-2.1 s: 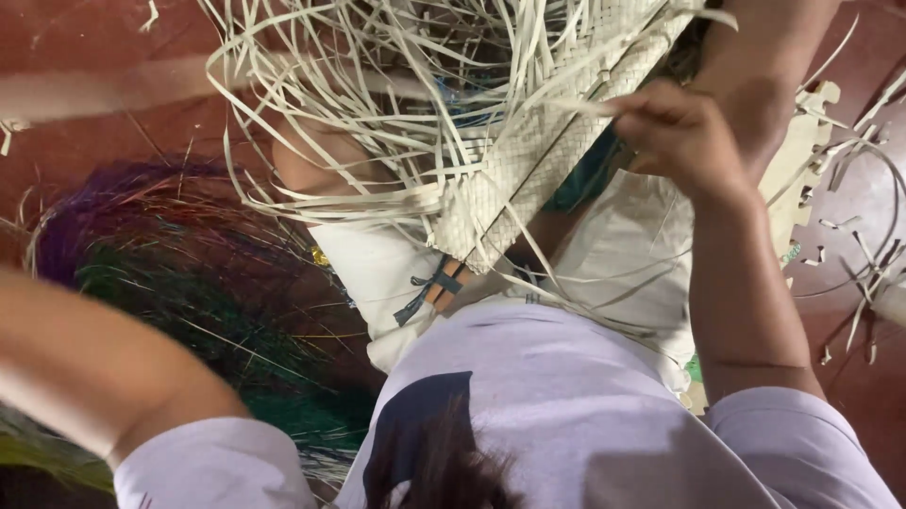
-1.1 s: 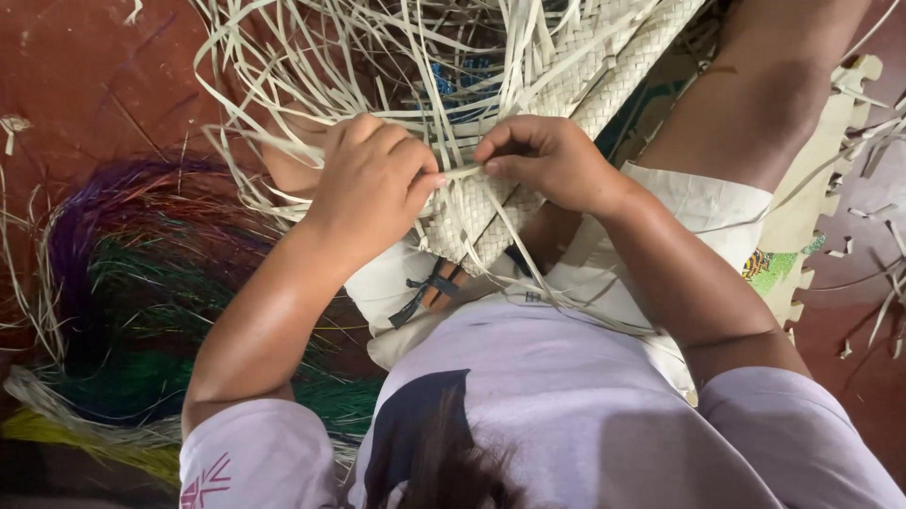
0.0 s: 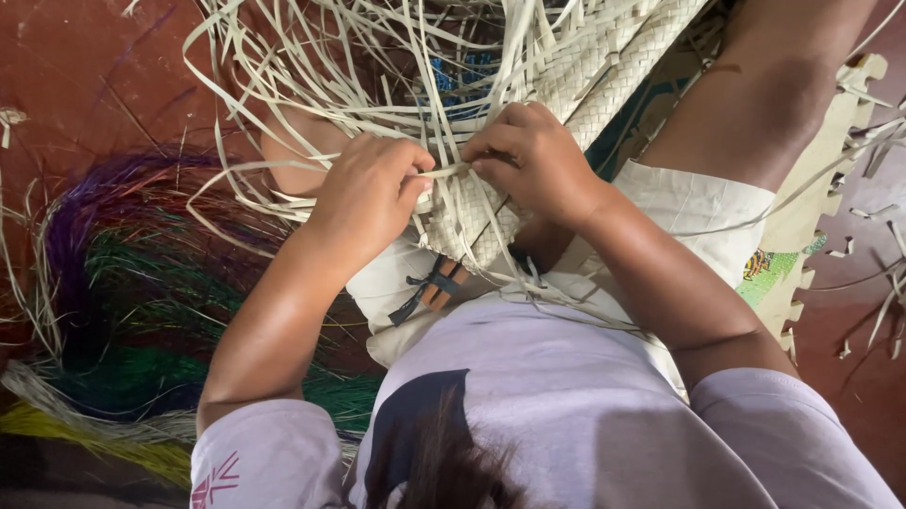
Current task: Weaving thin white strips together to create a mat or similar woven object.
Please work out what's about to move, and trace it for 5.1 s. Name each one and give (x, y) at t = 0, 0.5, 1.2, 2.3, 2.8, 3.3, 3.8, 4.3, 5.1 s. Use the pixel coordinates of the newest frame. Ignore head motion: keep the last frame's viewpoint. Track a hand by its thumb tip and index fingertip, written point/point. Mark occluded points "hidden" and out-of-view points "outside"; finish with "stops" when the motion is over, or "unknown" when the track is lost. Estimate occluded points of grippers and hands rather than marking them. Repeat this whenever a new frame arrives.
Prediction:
white woven mat with loose strips: (552, 102) (551, 101) (547, 101) (549, 101) (545, 102) (544, 101) (547, 113) (545, 110) (538, 118)
left hand: (425, 183)/(427, 166) (425, 176)/(418, 176) (415, 168)/(414, 177) (421, 174)/(417, 180) (422, 177)/(418, 179) (421, 178)/(405, 191) (426, 186)/(429, 181) (434, 181)/(438, 176) (438, 176)/(432, 193)
right hand: (475, 160)/(470, 152) (471, 159)/(466, 153) (470, 159)/(466, 154) (458, 157)/(465, 152) (447, 168)/(455, 161) (428, 147)/(436, 153) (448, 222)/(436, 215) (447, 213)/(460, 214) (477, 112)/(464, 136)

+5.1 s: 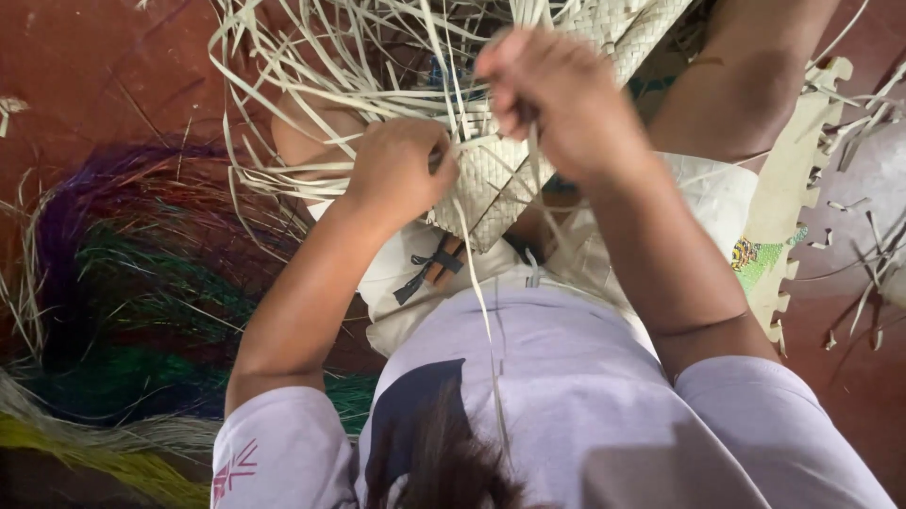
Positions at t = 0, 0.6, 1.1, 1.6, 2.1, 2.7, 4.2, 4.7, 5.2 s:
left hand: (447, 150)/(441, 168) (443, 150)/(429, 159) (451, 150)/(443, 160) (457, 147)/(444, 158) (459, 149)/(439, 158) (446, 148)/(424, 159) (471, 140)/(450, 159) (471, 145)/(447, 149) (472, 143)/(447, 159)
right hand: (494, 67)/(481, 91) (454, 117)/(481, 126) (462, 187)/(466, 178) (499, 150)/(501, 145) (473, 175)/(468, 172) (486, 76)/(496, 105) (502, 157)/(508, 155) (489, 130)/(482, 127) (497, 102)/(494, 114)

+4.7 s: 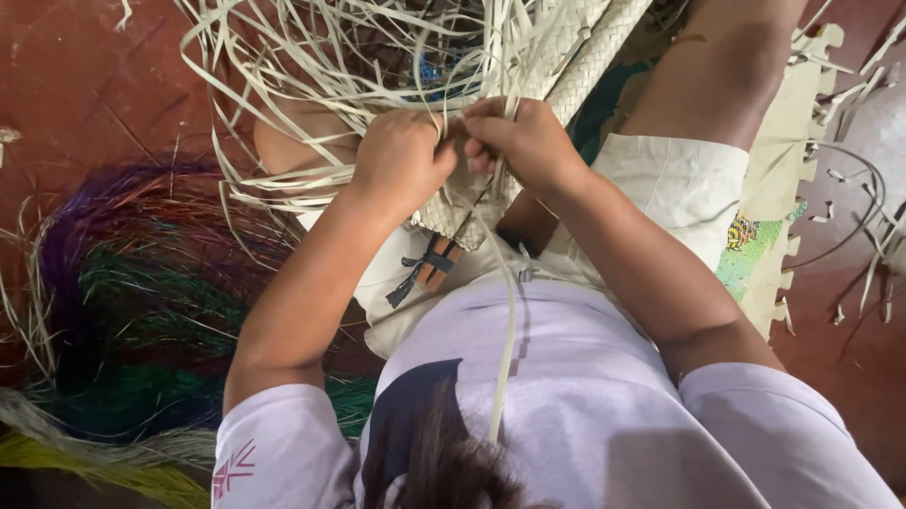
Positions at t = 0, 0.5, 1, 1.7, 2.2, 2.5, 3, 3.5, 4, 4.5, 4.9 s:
white woven mat with loose strips: (528, 82) (523, 81) (529, 81) (526, 81) (518, 74) (531, 80) (524, 83) (518, 67) (513, 54) (513, 28) (523, 45)
left hand: (453, 144)/(430, 150) (453, 142)/(428, 160) (459, 139)/(432, 156) (455, 133)/(440, 157) (454, 135)/(426, 164) (455, 133)/(445, 133) unknown
right hand: (467, 128)/(460, 126) (471, 101)/(469, 113) (475, 152)/(479, 149) outside (569, 216)/(507, 159) (482, 228)/(449, 156) (497, 236)/(528, 162) (514, 157)/(505, 136) (457, 117)/(450, 121) (452, 119)/(462, 127) (444, 156)/(444, 151)

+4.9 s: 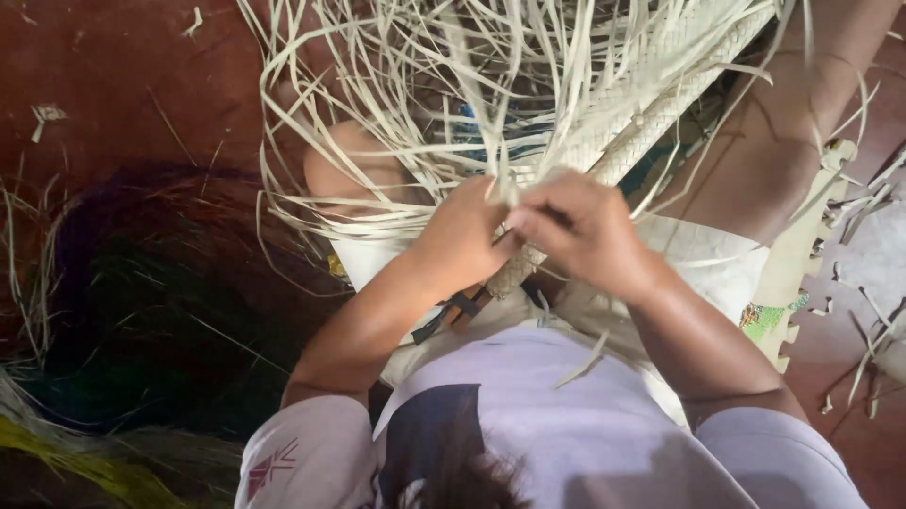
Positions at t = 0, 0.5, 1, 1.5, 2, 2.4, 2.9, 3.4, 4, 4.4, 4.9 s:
white woven mat with loose strips: (592, 130) (602, 153) (588, 162) (589, 166) (582, 160) (582, 159) (576, 160) (576, 159) (578, 165) (577, 161) (572, 159)
left hand: (527, 230)/(519, 210) (482, 228)/(469, 252) (247, 250)/(277, 312) (501, 195)/(497, 180) (480, 186)/(478, 195) (474, 191)/(472, 197) (468, 202)/(470, 192) (469, 202)/(465, 195) (471, 198)/(461, 211) (467, 196)/(464, 210) (472, 192)/(464, 204)
right hand: (506, 219)/(506, 214) (502, 247)/(516, 185) (563, 327)/(572, 237) (639, 340)/(639, 278) (730, 270)/(701, 239) (547, 198)/(538, 191) (484, 219)/(493, 230) (493, 202)/(484, 204) (532, 138)/(517, 150) (493, 176)/(500, 196) (488, 152)/(493, 164)

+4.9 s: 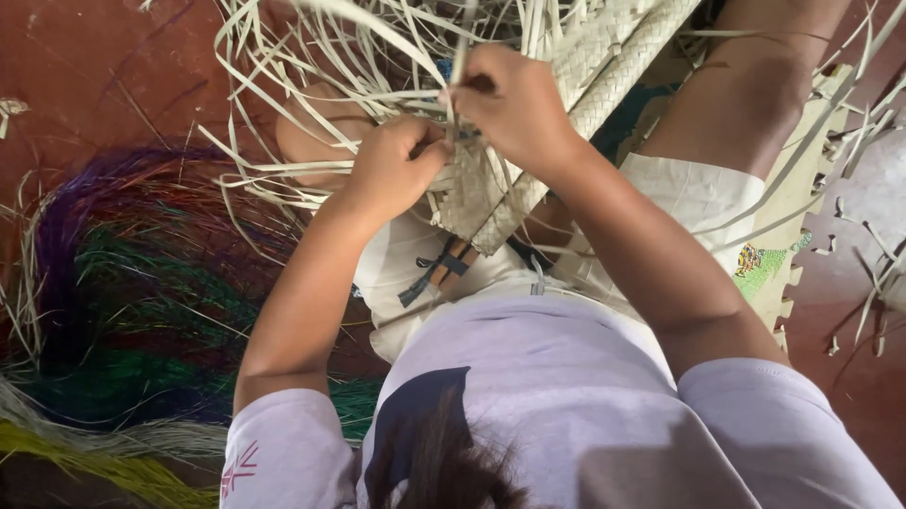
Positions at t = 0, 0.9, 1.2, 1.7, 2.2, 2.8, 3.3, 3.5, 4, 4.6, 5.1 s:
left hand: (448, 144)/(441, 158) (462, 147)/(450, 161) (464, 151)/(450, 156) (460, 146)/(445, 158) (464, 141)/(450, 161) (469, 146)/(459, 149) (467, 146)/(457, 149) (464, 146)/(451, 154) (466, 144)/(444, 168) (474, 141)/(441, 163) (483, 136)/(447, 161)
right hand: (459, 94)/(465, 107) (485, 163)/(491, 157) (474, 186)/(482, 185) (506, 24)/(507, 68) (477, 117)/(477, 125) (483, 180)/(487, 167) (478, 151)/(482, 144) (470, 142)/(482, 130) (479, 50)/(478, 76) (484, 86)/(490, 102) (513, 131)/(519, 123)

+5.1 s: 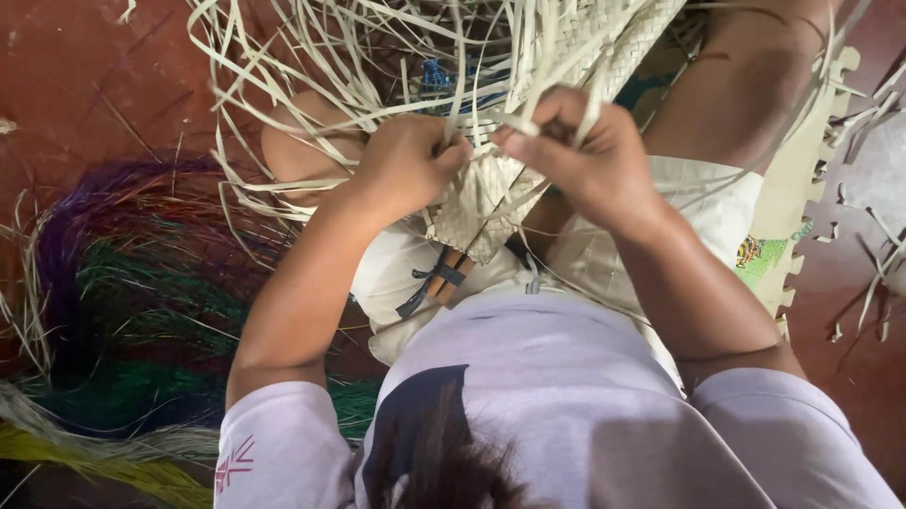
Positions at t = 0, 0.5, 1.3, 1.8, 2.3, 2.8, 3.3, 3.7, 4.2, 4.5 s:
white woven mat with loose strips: (546, 105) (534, 95) (538, 78) (538, 70) (546, 74) (546, 77) (549, 77) (547, 70) (551, 78) (553, 79)
left hand: (469, 145)/(433, 172) (466, 147)/(435, 165) (461, 147)/(421, 154) (468, 148)/(455, 168) (470, 128)/(459, 142) (475, 138)/(454, 155) (469, 151)/(454, 150) (473, 145)/(461, 151) (470, 138)/(454, 160) (479, 142)/(462, 147)
right hand: (495, 146)/(501, 137) (479, 186)/(480, 177) (475, 117)/(479, 126) (472, 187)/(474, 184) (491, 195)/(513, 178) (487, 145)/(496, 163) (493, 142)/(488, 134) (520, 71)/(518, 65) (507, 148)/(530, 137) (511, 157)/(533, 144)

